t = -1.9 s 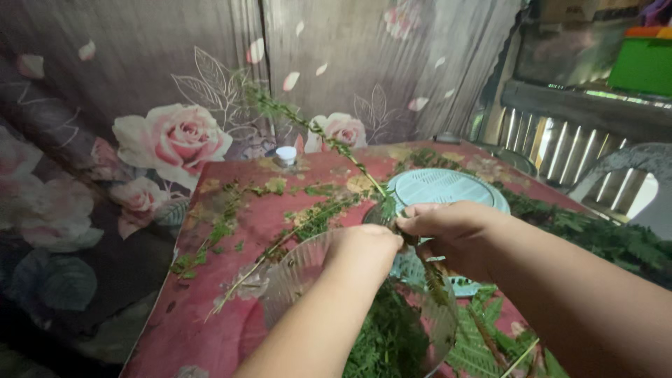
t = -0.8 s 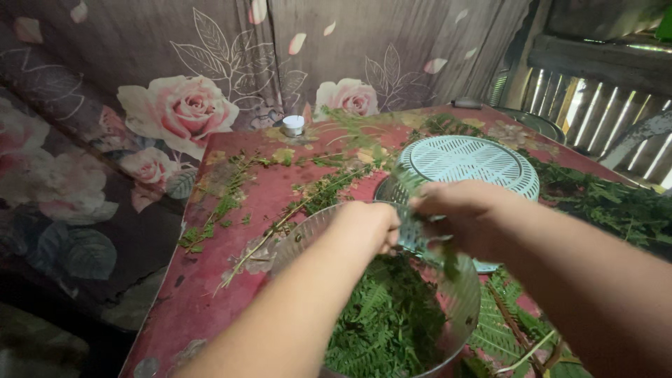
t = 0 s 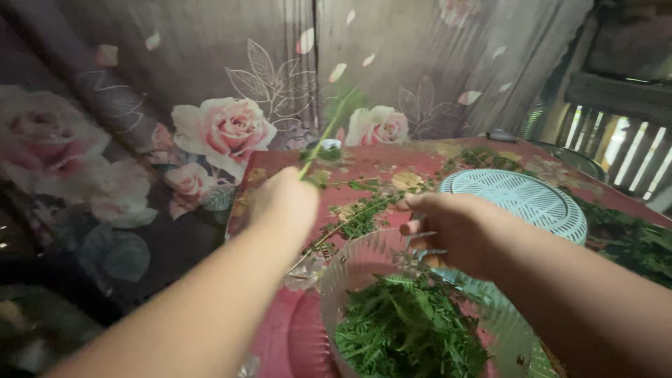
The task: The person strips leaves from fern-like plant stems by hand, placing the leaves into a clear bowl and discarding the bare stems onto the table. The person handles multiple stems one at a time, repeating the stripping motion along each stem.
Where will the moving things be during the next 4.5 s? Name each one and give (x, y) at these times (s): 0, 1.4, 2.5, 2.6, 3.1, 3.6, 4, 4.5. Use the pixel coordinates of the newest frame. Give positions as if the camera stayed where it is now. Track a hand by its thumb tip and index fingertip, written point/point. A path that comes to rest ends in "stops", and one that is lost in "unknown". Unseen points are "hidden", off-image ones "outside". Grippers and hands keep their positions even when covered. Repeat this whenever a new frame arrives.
slender fern sprig: hidden (582, 273) (650, 299) (670, 292) (617, 170) outside (604, 151) (467, 159)
left hand: (304, 188)/(303, 188) (587, 319)/(561, 308) (590, 319)/(584, 305) (603, 302)/(602, 291) (562, 192)/(566, 185) (641, 213)/(660, 197) (598, 191)/(586, 172) (414, 176)/(394, 166)
right hand: (414, 200)/(404, 212) (613, 325)/(598, 298) (668, 336)/(648, 312) (667, 330)/(648, 313) (648, 317)/(624, 295) outside/(660, 224) (599, 200)/(561, 212) (495, 159)/(480, 172)

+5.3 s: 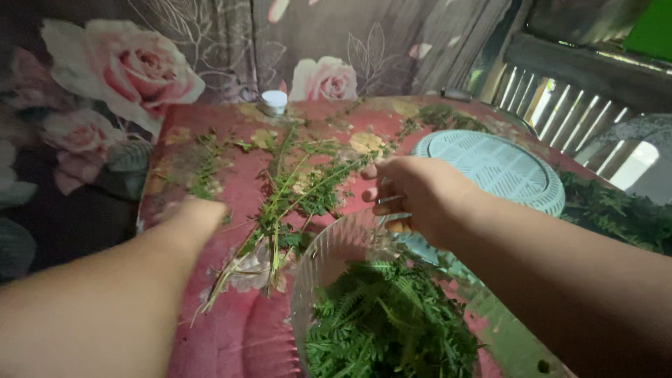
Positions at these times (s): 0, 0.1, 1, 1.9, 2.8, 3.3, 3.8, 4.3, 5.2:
thin fern stem with sparse leaflets: (205, 178) (205, 178) (259, 192) hidden hidden hidden hidden hidden hidden
left hand: (243, 203)/(232, 198) (261, 209)/(256, 203) (292, 209)/(292, 201) (613, 273)/(592, 268) outside/(601, 366) (620, 320)/(597, 301) (591, 205)/(566, 209) (614, 174)/(612, 179) (577, 146)/(555, 154)
right hand: (382, 169)/(371, 181) (379, 169)/(368, 180) (386, 180)/(374, 186) (669, 267)/(645, 256) outside outside outside outside/(652, 286) outside

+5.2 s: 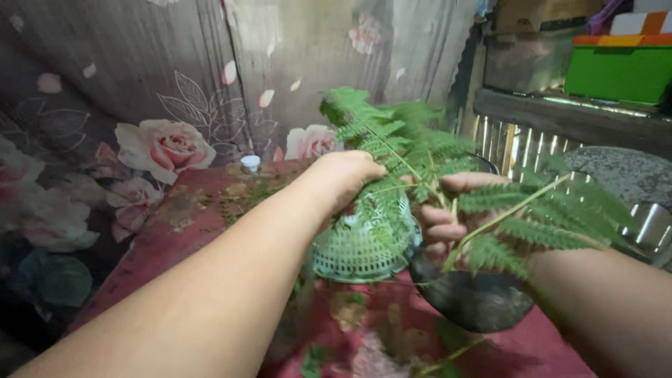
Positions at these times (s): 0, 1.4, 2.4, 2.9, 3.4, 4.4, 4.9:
large branching fern frond: (436, 184) (385, 183) (377, 179) (397, 163) (397, 173) (332, 209) (311, 222)
left hand: (378, 172)/(379, 179) (383, 187)/(388, 185) (384, 157)/(387, 169) (375, 153)/(385, 160) (404, 186)/(398, 193) (320, 205)/(319, 205) (313, 235)/(312, 242)
right hand: (446, 178)/(424, 195) (400, 190)/(386, 174) (403, 198)/(396, 194) (420, 177)/(422, 174) (419, 180)/(418, 165) (346, 217)/(353, 219) (328, 237)/(331, 237)

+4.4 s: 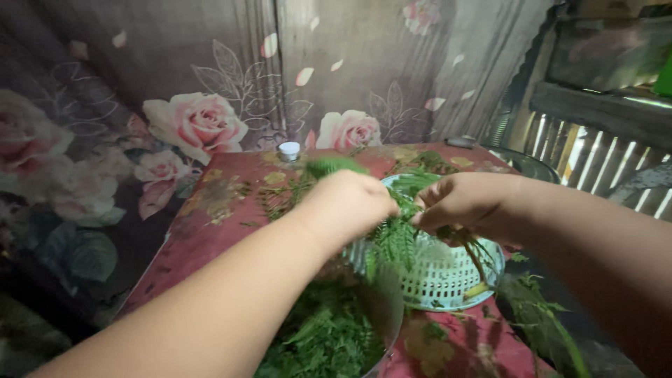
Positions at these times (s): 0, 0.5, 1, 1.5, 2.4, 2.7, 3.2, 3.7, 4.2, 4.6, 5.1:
large branching fern frond: (404, 215) (374, 227) (384, 217) (380, 189) (375, 211) (374, 219) (378, 226) (372, 228) (411, 209) (378, 219) (375, 212)
left hand: (388, 208)/(382, 207) (372, 241)/(368, 247) (378, 230)/(377, 232) (390, 198)/(394, 211) (404, 230)/(402, 239) (400, 245)/(396, 253) (375, 260)/(368, 265) (376, 260)/(376, 263) (336, 295)/(348, 302) (386, 232)/(384, 239) (380, 225)/(381, 235)
right hand: (415, 223)/(423, 226) (390, 245)/(394, 246) (405, 240)/(413, 239) (410, 209)/(409, 190) (402, 222)/(396, 229) (396, 239)/(391, 240) (405, 219)/(396, 223) (405, 221)/(397, 227) (437, 192)/(427, 198) (393, 213)/(385, 219) (394, 202)/(389, 205)

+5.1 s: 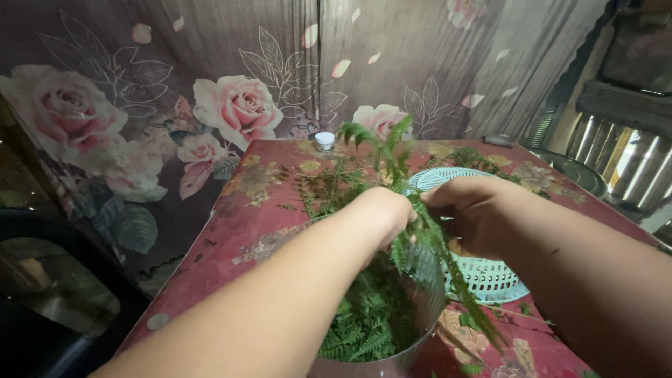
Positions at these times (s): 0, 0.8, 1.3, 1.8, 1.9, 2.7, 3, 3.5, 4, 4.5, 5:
large branching fern frond: (412, 205) (413, 200) (411, 208) (436, 175) (436, 165) (595, 88) outside outside outside (555, 174) (478, 156)
left hand: (415, 219)/(415, 228) (419, 224)/(407, 236) (405, 239)/(401, 245) (386, 244)/(381, 253) (410, 218)/(407, 228) (616, 79)/(633, 92) (641, 124)/outside outside (465, 211)/(476, 200) (456, 193)/(461, 191) (451, 193)/(451, 198)
right hand: (433, 196)/(427, 199) (437, 196)/(429, 201) (435, 200)/(430, 202) (455, 156)/(447, 163) (451, 148)/(440, 157) (602, 68)/(594, 79) outside outside outside/(662, 196) (511, 226)/(502, 242) (481, 181)/(476, 197)

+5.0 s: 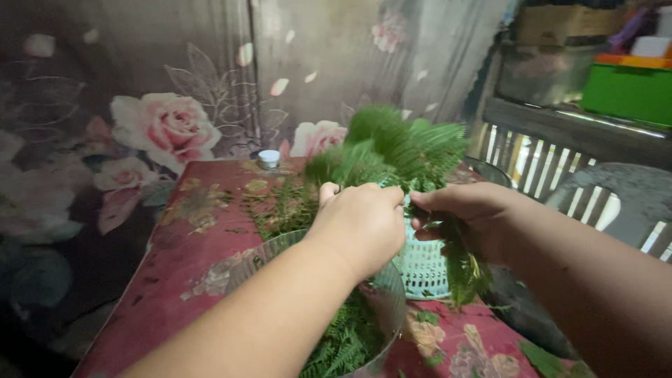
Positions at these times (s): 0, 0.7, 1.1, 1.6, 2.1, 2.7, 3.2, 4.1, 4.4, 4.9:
large branching fern frond: (415, 173) (447, 153) (420, 155) (396, 177) (386, 177) (381, 188) (388, 189) (386, 201) (392, 202) (387, 208)
left hand: (396, 209)/(396, 213) (343, 253)/(341, 258) (405, 177)/(403, 185) (393, 188)/(389, 194) (399, 188)/(394, 190) (385, 194)/(378, 219) (373, 185)/(370, 191) (375, 203)/(367, 204) (349, 200)/(345, 200) (371, 199)/(368, 202)
right hand: (419, 195)/(416, 209) (466, 186)/(471, 203) (446, 207)/(442, 221) (436, 201)/(437, 189) (407, 198)/(409, 200) (414, 206)/(408, 205) (393, 195)/(399, 195) (387, 210)/(390, 210) (408, 206)/(411, 208) (401, 216)/(401, 216)

